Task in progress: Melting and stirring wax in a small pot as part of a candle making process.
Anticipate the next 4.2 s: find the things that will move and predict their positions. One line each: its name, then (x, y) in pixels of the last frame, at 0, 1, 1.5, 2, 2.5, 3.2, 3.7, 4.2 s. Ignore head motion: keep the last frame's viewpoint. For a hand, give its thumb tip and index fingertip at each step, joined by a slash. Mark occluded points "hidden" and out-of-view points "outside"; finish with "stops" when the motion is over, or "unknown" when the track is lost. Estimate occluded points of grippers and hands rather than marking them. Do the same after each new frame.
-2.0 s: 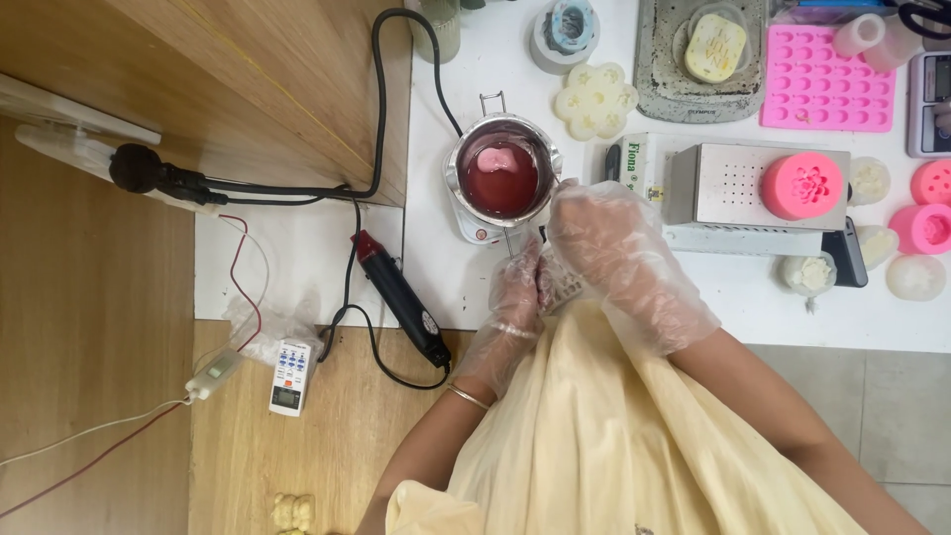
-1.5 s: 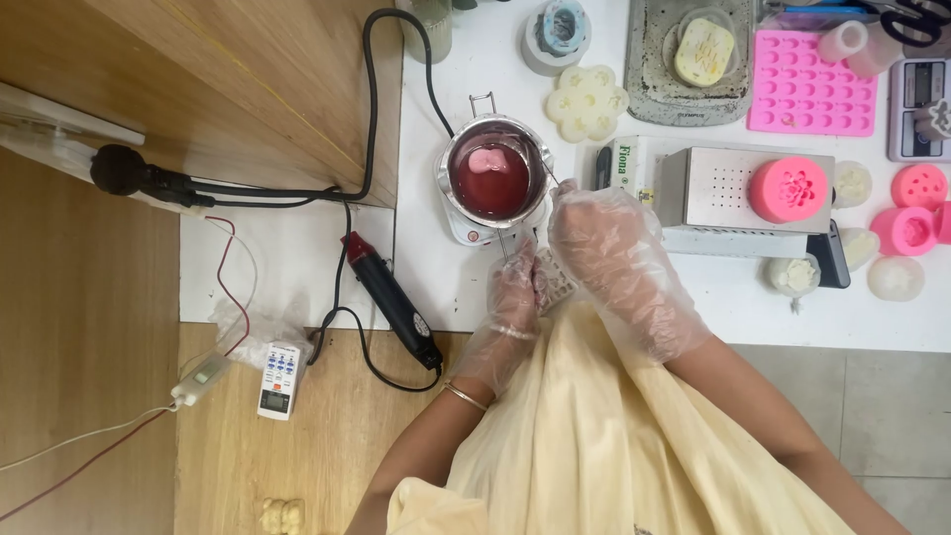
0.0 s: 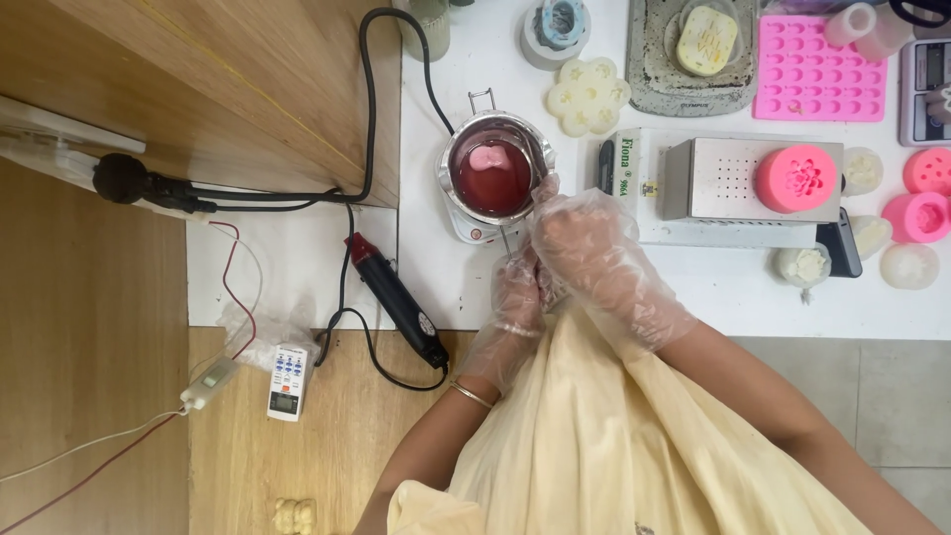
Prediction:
long gold stirring spoon: (533, 168) (569, 68) (545, 170) (521, 187) stops
left hand: (563, 277)/(549, 232) (533, 236)/(539, 264) stops
right hand: (559, 228)/(557, 226) (580, 117)/(575, 128) (580, 208)/(595, 198) (567, 138)/(587, 163) (524, 135)/(530, 103) (546, 118)/(547, 120) (530, 132)/(552, 128) (547, 143)/(555, 152)

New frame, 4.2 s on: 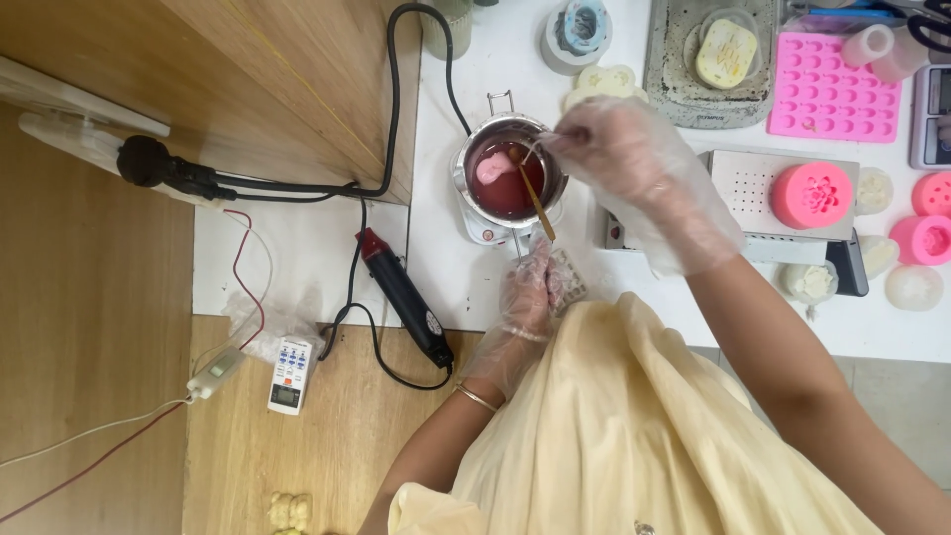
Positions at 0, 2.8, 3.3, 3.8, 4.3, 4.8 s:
long gold stirring spoon: (533, 195) (533, 195) (533, 195) (525, 193) (540, 189) (550, 177)
left hand: (543, 241)/(551, 268) (483, 264)/(463, 257) (498, 254)/(509, 248) (498, 251)/(534, 256) (497, 251)/(539, 252) (518, 254)/(547, 256)
right hand: (562, 148)/(569, 157) outside (601, 240)/(614, 215) (520, 231)/(541, 255) (548, 216)/(570, 243) (568, 197)/(588, 214)

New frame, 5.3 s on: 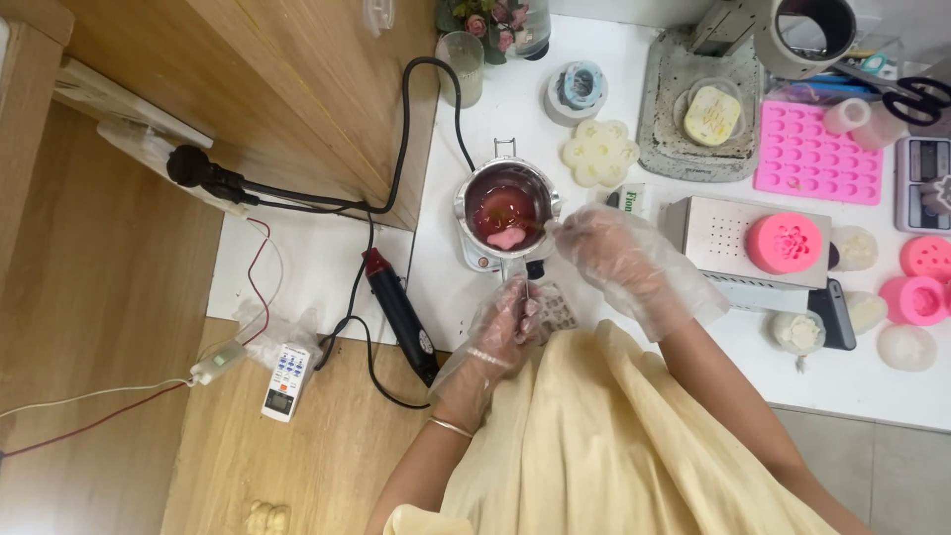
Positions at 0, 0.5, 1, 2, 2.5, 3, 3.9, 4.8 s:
long gold stirring spoon: (532, 224) (546, 223) (539, 234) (556, 192) (558, 198) (557, 208) (526, 238) (557, 219)
right hand: (553, 234)/(565, 247) (568, 227)/(588, 229) (563, 240)/(559, 249) (586, 210)/(608, 221) (581, 221)/(606, 227) (574, 228)/(597, 237) (559, 250)/(557, 264) (575, 228)/(598, 241)

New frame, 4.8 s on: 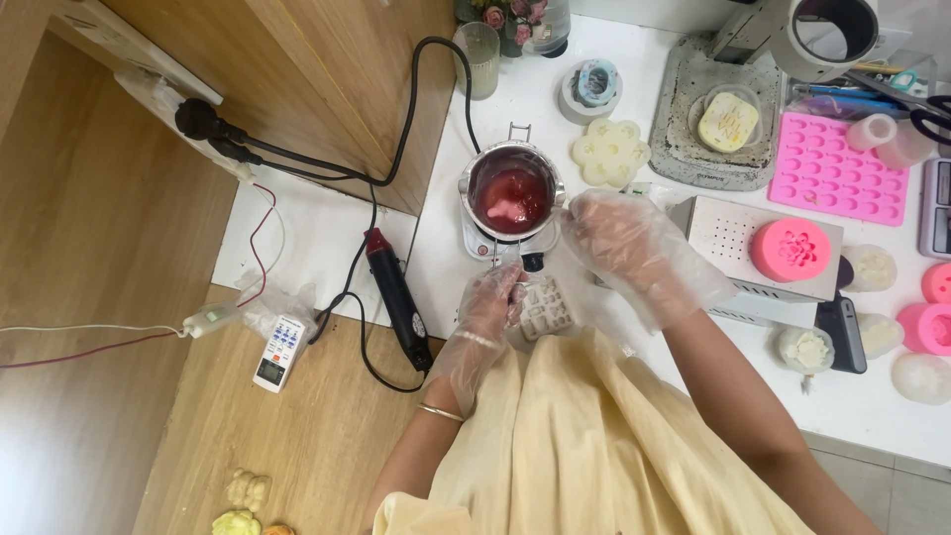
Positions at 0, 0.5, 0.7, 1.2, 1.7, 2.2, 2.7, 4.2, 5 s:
long gold stirring spoon: (550, 207) (557, 184) (556, 185) (550, 161) (546, 156) (553, 173) (554, 188) (539, 181) (536, 183)
left hand: (516, 262)/(520, 281) (516, 263)/(518, 282) (517, 263)/(518, 283) (518, 263)/(519, 282) (517, 263)/(518, 282) (524, 264)/(525, 283) (523, 262)/(522, 282) (501, 265)/(498, 286) (456, 234)/(459, 240)
right hand: (560, 208)/(582, 223) (583, 183)/(598, 184) (584, 183)/(598, 174) (603, 163)/(614, 163) (604, 144)/(609, 129) (597, 129)/(575, 143) (614, 130)/(592, 133) (570, 179)/(578, 184) (558, 178)/(566, 166)

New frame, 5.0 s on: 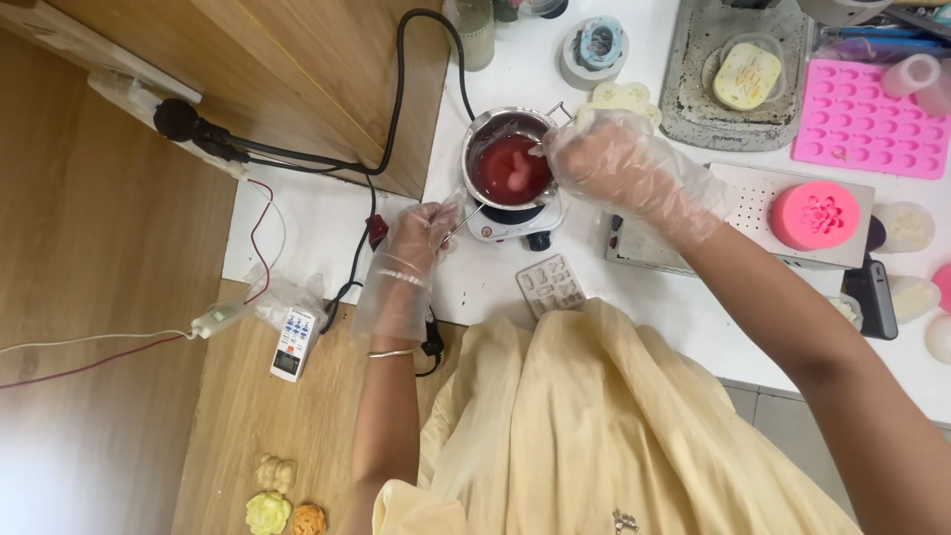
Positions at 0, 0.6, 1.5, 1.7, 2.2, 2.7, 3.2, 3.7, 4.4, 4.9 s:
long gold stirring spoon: (541, 150) (536, 167) (523, 153) (523, 150) (511, 156) hidden hidden hidden hidden hidden
left hand: (460, 209)/(464, 215) (451, 212)/(458, 209) (451, 214)/(456, 211) (453, 215)/(457, 211) (450, 214)/(456, 208) (452, 213)/(458, 208) (448, 207)/(456, 206) (443, 205)/(458, 207) (443, 200)/(456, 205) (430, 196)/(447, 210)
right hand: (564, 143)/(572, 130) (547, 176)/(557, 149) (523, 173)/(544, 158) (529, 170)/(546, 161) (516, 175)/(538, 166) (516, 135)/(538, 119) (512, 121)/(525, 118) (518, 142)/(534, 116) (511, 125)/(517, 123) (498, 140)/(496, 116)

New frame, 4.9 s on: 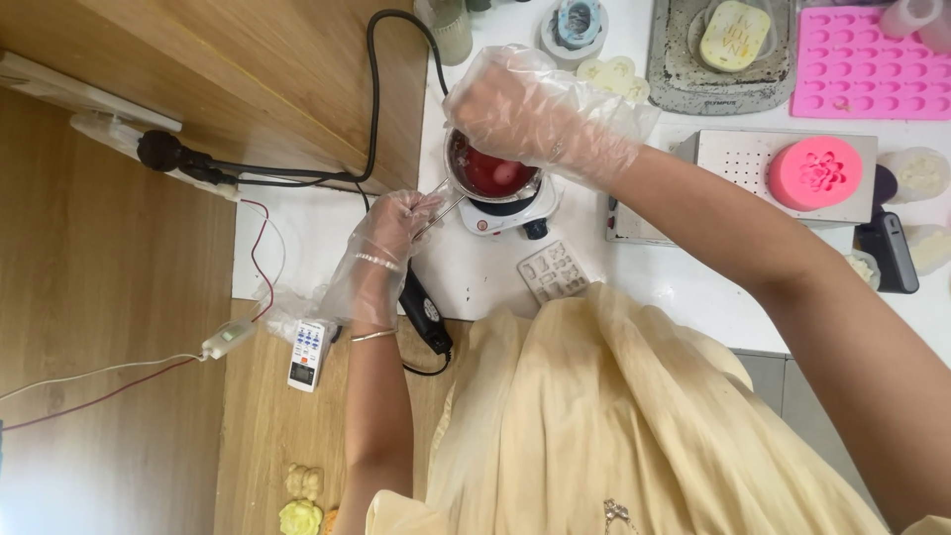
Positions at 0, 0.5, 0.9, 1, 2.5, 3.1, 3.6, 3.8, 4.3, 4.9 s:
small steel melting pot: (495, 153) (497, 149) (497, 147) (497, 147) (500, 149) (498, 150) (505, 150) (502, 148) (500, 138) (507, 137)
long gold stirring spoon: hidden hidden hidden hidden (545, 128) (547, 122) (554, 121) (547, 114) (543, 131) (543, 149)
left hand: (414, 197)/(432, 208) (421, 194)/(437, 206) (414, 194)/(435, 202) (414, 193)/(433, 203) (465, 223)/(471, 238) (495, 225)/(493, 242) (500, 226)/(494, 242) (500, 226)/(498, 236) (503, 222)/(505, 235) (512, 222)/(512, 232)
right hand: (471, 133)/(467, 108) (477, 125)/(471, 109) (475, 126)/(472, 115) (477, 127)/(469, 118) (561, 125)/(586, 134) (578, 125)/(592, 140) (592, 115)/(608, 126) (585, 125)/(609, 136) (568, 135)/(589, 154) (570, 152)/(590, 161)

